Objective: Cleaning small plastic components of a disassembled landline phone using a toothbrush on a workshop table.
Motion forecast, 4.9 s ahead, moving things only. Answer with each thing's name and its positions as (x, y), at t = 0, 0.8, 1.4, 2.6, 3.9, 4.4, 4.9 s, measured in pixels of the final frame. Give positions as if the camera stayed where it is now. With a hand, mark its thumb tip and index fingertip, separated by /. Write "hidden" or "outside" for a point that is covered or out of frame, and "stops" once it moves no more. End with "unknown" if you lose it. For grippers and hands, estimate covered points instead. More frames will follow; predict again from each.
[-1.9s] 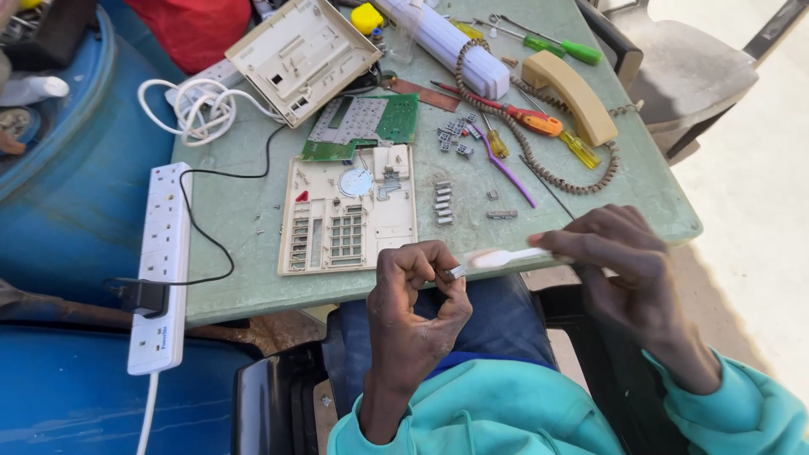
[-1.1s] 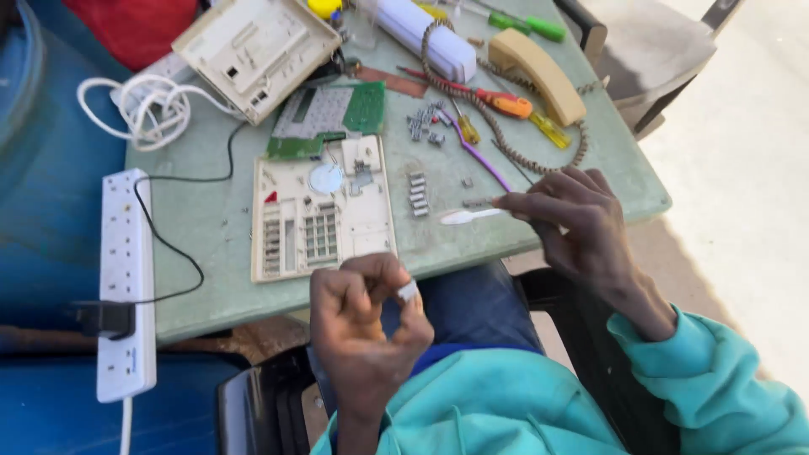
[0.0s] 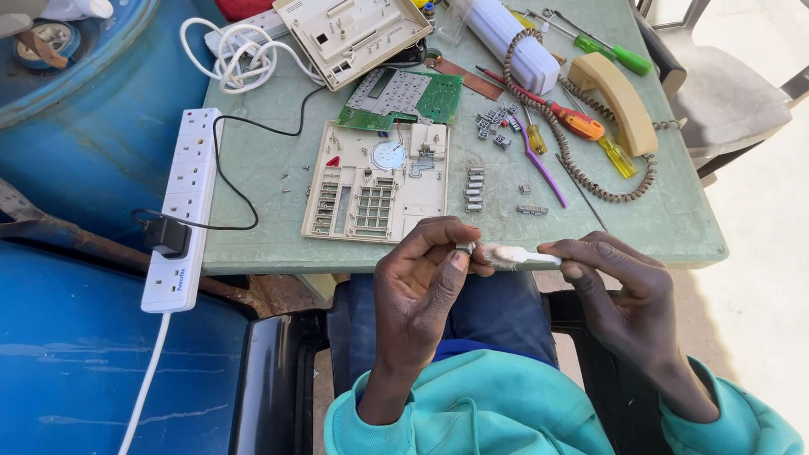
white and green toothbrush: (551, 259) (588, 227) (640, 193) (667, 196) (564, 239) (578, 250) (583, 265)
small grey phone key: (464, 248) (473, 262) hidden (511, 183) stops
small grey phone key: hidden hidden hidden hidden (474, 239) (461, 243) (451, 241)
left hand: (462, 256)/(478, 236) (477, 274)/(467, 243) (504, 240)/(503, 230) (485, 156)/(502, 143) (474, 242)/(481, 222) (457, 246)/(467, 225) (459, 255)/(459, 232)
right hand: (567, 263)/(546, 249) (598, 229)/(583, 213) (649, 195)/(644, 181) (679, 212)/(670, 187) (578, 246)/(566, 230) (596, 256)/(585, 235) (597, 277)/(590, 257)

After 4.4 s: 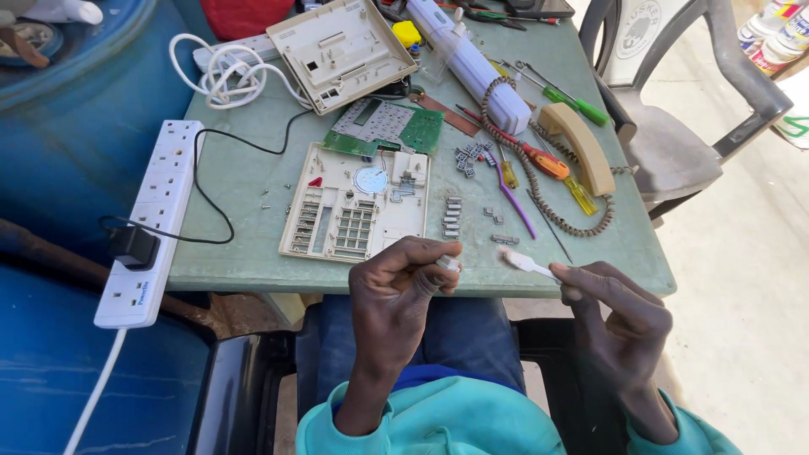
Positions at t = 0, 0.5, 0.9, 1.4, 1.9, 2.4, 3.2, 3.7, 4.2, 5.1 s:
white and green toothbrush: (554, 274) (558, 289) (500, 305) (498, 306) (534, 307) (543, 288) (519, 290) (512, 293) (511, 292) (509, 269)
small grey phone key: (447, 263) (438, 261) (449, 279) (437, 281) (438, 279) (442, 286) (455, 270) (456, 276) (453, 278) (456, 251)
left hand: (445, 265)/(453, 247) (446, 274)/(445, 252) (457, 288)/(462, 273) (440, 281)/(448, 269) (442, 282)/(445, 264) (444, 286)/(452, 273) (463, 278)/(468, 256) (463, 285)/(459, 267) (463, 281)/(461, 267) (468, 258)/(467, 245)
right hand: (569, 280)/(560, 261) (571, 300)/(564, 282) (528, 324)/(505, 300) (531, 326)/(504, 299) (552, 320)/(541, 298) (582, 295)/(550, 284) (541, 305)/(524, 282) (532, 308)/(514, 284) (536, 304)/(513, 286) (528, 280)/(514, 262)

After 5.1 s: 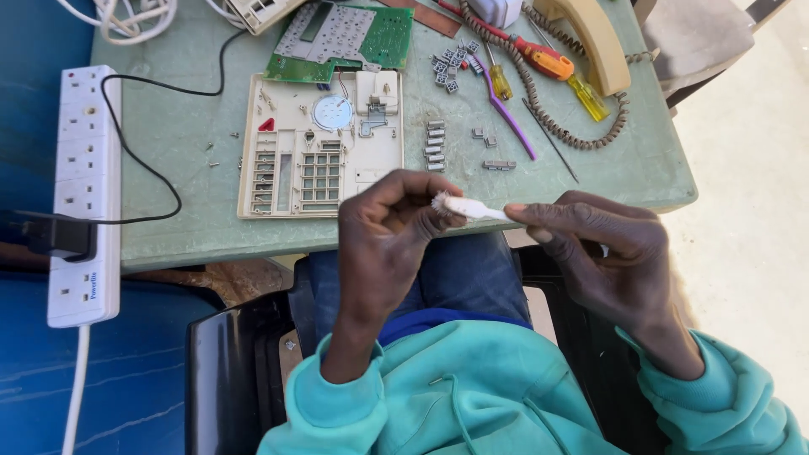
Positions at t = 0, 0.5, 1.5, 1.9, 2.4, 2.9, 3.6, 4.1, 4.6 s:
white and green toothbrush: (508, 216) (554, 164) (563, 134) (516, 129) (512, 122) (530, 115) (583, 103) (588, 104) (568, 114)
small grey phone key: (440, 202) (459, 129) (458, 101) (464, 105) (473, 115) (471, 121) (478, 136) (481, 144) (481, 144)
left hand: (455, 211)/(454, 192) (459, 128)/(462, 129) (461, 105)/(458, 91) (472, 120)/(458, 105) (479, 124)/(462, 104) (475, 130)/(465, 110) (460, 163)/(486, 144) (441, 103)/(458, 74) (449, 112)/(437, 104)
right hand: (532, 228)/(513, 207) (568, 171)/(558, 157) (575, 136)/(569, 122) (544, 138)/(520, 128) (541, 134)/(516, 116) (543, 130)/(532, 113) (602, 112)/(585, 97) (600, 113)/(584, 94) (585, 127)/(564, 107)

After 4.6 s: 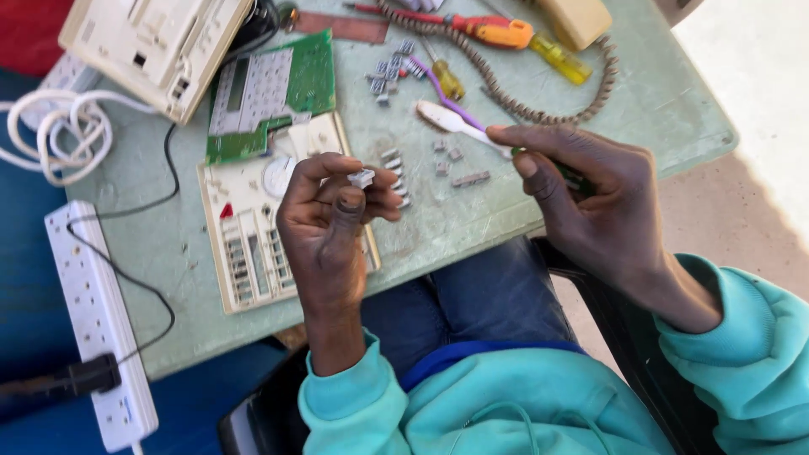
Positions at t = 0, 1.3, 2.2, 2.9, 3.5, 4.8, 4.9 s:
white and green toothbrush: (499, 145) (433, 220) (447, 243) (431, 251) (478, 220) (452, 249) (446, 248)
small grey phone key: (362, 178) hidden hidden (346, 249) (336, 245) (388, 231) (380, 231)
left hand: (357, 192)/(355, 170) (394, 221)/(402, 206) (357, 256)/(391, 240) (338, 246)/(383, 274) (342, 255)/(349, 215) (397, 248)/(395, 230) (391, 248)/(381, 235)
right hand: (520, 161)/(496, 132) (466, 229)/(436, 212) (478, 245)/(455, 230) (465, 260)/(440, 236) (495, 223)/(477, 209) (497, 266)/(456, 247) (494, 268)/(453, 248)

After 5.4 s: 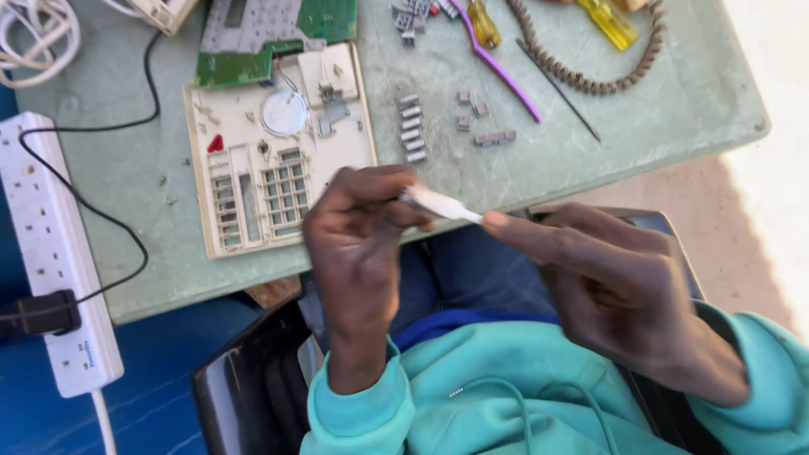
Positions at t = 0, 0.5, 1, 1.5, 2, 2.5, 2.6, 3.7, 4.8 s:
white and green toothbrush: (485, 221) (473, 212) (484, 233) (478, 221) (481, 225) (543, 202) (495, 226) (545, 181) (583, 141)
small grey phone key: (407, 195) (409, 196) (410, 198) (409, 200) (409, 203) (408, 205) (412, 203) (454, 215) (426, 215)
left hand: (412, 200)/(406, 186) (447, 209)/(445, 200) (406, 208)/(405, 187) (456, 212)/(447, 196) (410, 208)/(410, 192) (405, 215)/(402, 189) (432, 222)/(432, 198) (475, 223)/(417, 242) (429, 229)/(398, 199)
right hand: (543, 239)/(493, 220) (534, 235)/(485, 210) (542, 257)/(493, 225) (543, 243)/(490, 216) (539, 245)/(492, 220) (580, 233)/(556, 191) (539, 237)/(503, 224) (576, 146)/(549, 166) (609, 134)/(587, 123)

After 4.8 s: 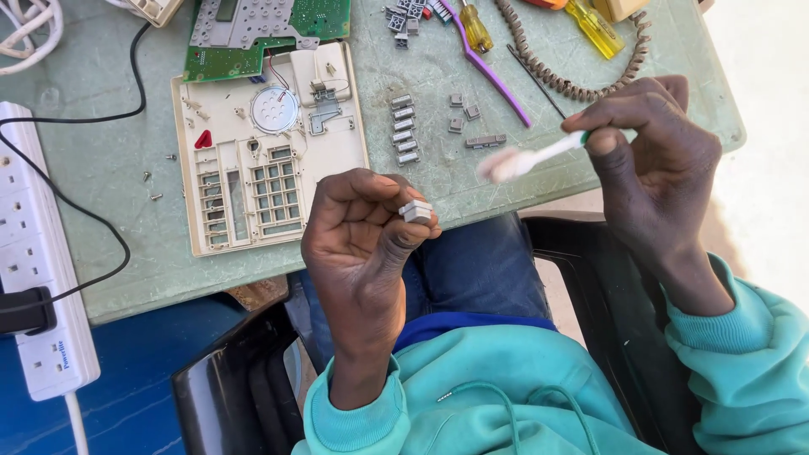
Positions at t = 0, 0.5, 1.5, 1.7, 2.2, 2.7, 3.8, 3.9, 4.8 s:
white and green toothbrush: (569, 143) (598, 124) (615, 106) (613, 98) (555, 166) (498, 235) (567, 132) (559, 130) (537, 128)
small grey phone key: (416, 211) (426, 202) (450, 109) stops
left hand: (419, 223)/(389, 194) (431, 218)/(423, 184) (410, 107)/(440, 66) (383, 60)/(377, 65) (514, 144)/(471, 75) (408, 206)/(429, 200) (387, 67)/(396, 30) (404, 62)/(404, 32) (455, 255)/(460, 249)
right hand: (594, 136)/(572, 126) (622, 119)/(547, 158) (634, 113)/(572, 174) (623, 119)/(571, 165) (577, 169)/(548, 243) (523, 241)/(514, 270) (575, 143)/(571, 135) (564, 140)/(566, 133) outside

